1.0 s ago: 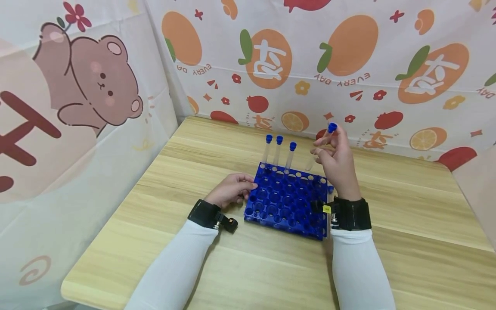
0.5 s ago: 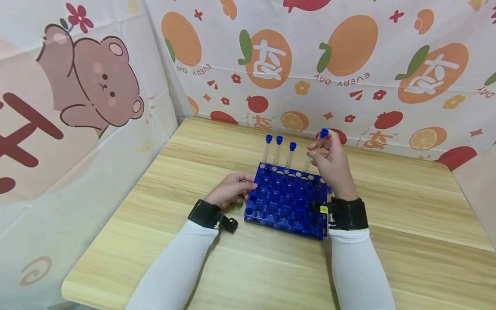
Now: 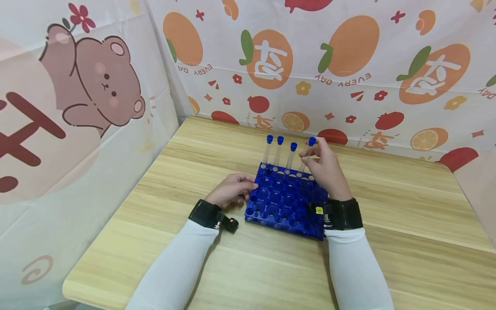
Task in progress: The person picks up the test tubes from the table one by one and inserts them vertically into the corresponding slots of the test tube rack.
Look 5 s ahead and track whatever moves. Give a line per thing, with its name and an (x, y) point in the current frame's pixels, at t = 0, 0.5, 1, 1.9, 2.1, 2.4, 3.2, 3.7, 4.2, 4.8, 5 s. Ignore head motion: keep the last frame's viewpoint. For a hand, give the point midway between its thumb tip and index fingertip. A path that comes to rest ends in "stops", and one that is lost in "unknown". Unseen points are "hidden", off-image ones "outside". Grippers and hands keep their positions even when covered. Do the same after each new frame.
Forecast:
right hand: (292, 151) (288, 155) (288, 160) (296, 152) (302, 150) (314, 154) (322, 183) (318, 186) (320, 188) stops

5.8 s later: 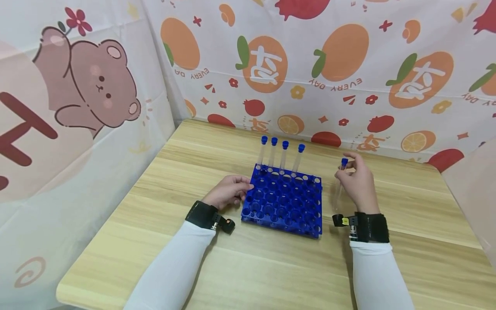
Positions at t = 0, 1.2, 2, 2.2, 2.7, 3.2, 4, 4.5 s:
clear test tube with blue cap: (340, 185) (337, 176) (336, 175) (337, 175) (338, 174) (336, 175) (327, 154) (317, 160)
right hand: (329, 161) (328, 163) (322, 170) (322, 171) (321, 174) (318, 176) (309, 152) (300, 155)

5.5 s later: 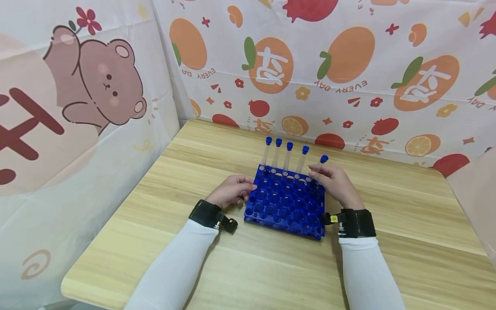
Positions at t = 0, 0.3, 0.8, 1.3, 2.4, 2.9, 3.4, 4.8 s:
right hand: (297, 170) (296, 168) (295, 168) (301, 166) (316, 177) (312, 183) (313, 186) (313, 189)

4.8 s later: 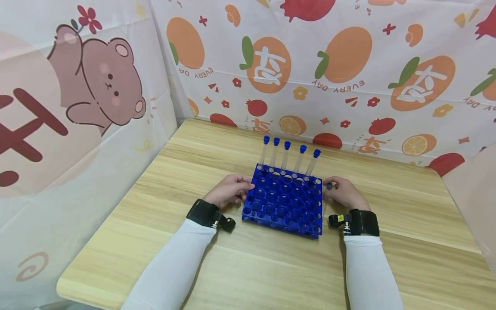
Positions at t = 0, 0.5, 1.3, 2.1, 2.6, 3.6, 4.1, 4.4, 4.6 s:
clear test tube with blue cap: (325, 208) (327, 206) (326, 205) (331, 185) (338, 165) (334, 160) (330, 164) (328, 165) (326, 168)
right hand: (311, 188) (313, 182) (311, 188) (321, 171) (334, 151) (323, 155) (320, 159) (322, 154) (320, 154)

